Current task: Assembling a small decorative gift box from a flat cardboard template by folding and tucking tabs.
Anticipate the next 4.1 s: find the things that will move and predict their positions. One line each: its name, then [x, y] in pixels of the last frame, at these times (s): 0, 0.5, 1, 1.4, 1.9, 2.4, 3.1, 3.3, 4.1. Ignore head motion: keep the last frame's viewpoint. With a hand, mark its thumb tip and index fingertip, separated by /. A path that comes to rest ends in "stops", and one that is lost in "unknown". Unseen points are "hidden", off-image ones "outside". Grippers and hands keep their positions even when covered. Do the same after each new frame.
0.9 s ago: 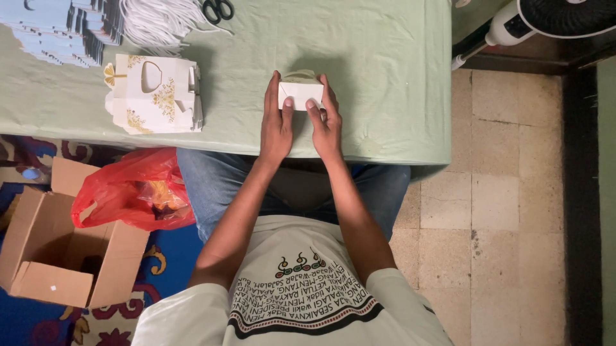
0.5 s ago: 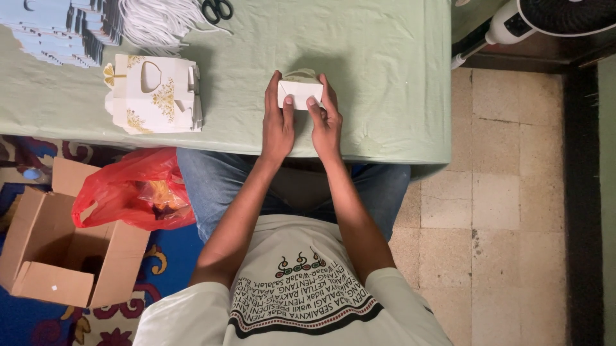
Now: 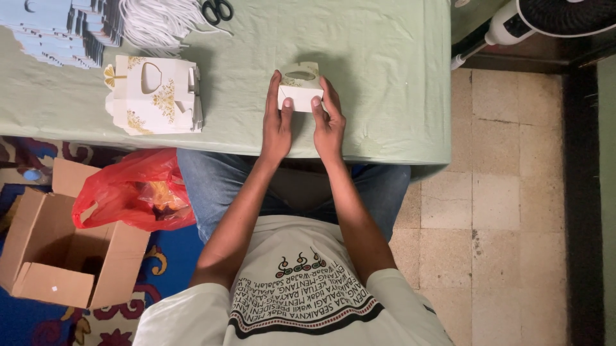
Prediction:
small white and gold gift box: [300, 90] [304, 88] [311, 94] stops
left hand: [287, 99]/[279, 75] [293, 98]/[279, 84] [306, 103]/[288, 79] [313, 116]/[296, 81] [313, 108]/[296, 81] [306, 93]/[296, 83] [297, 93]/[281, 79] [300, 96]/[286, 104] [284, 89]/[289, 88]
right hand: [315, 99]/[323, 79] [315, 102]/[330, 91] [303, 109]/[323, 78] [332, 105]/[337, 80] [331, 103]/[326, 81] [317, 109]/[316, 81] [327, 93]/[327, 74] [327, 91]/[331, 78] [338, 90]/[334, 92]

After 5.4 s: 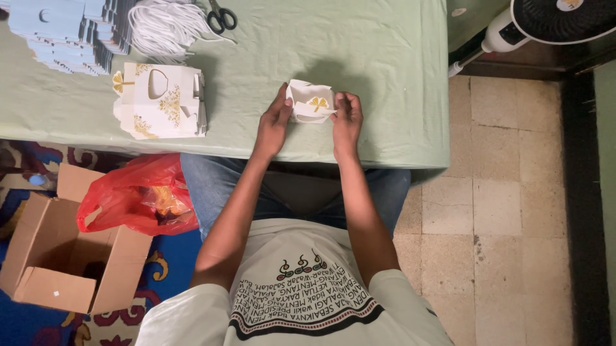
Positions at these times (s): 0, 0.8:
left hand: [288, 99]/[288, 85] [307, 84]/[307, 84]
right hand: [339, 97]/[336, 96] [311, 111]/[319, 110]

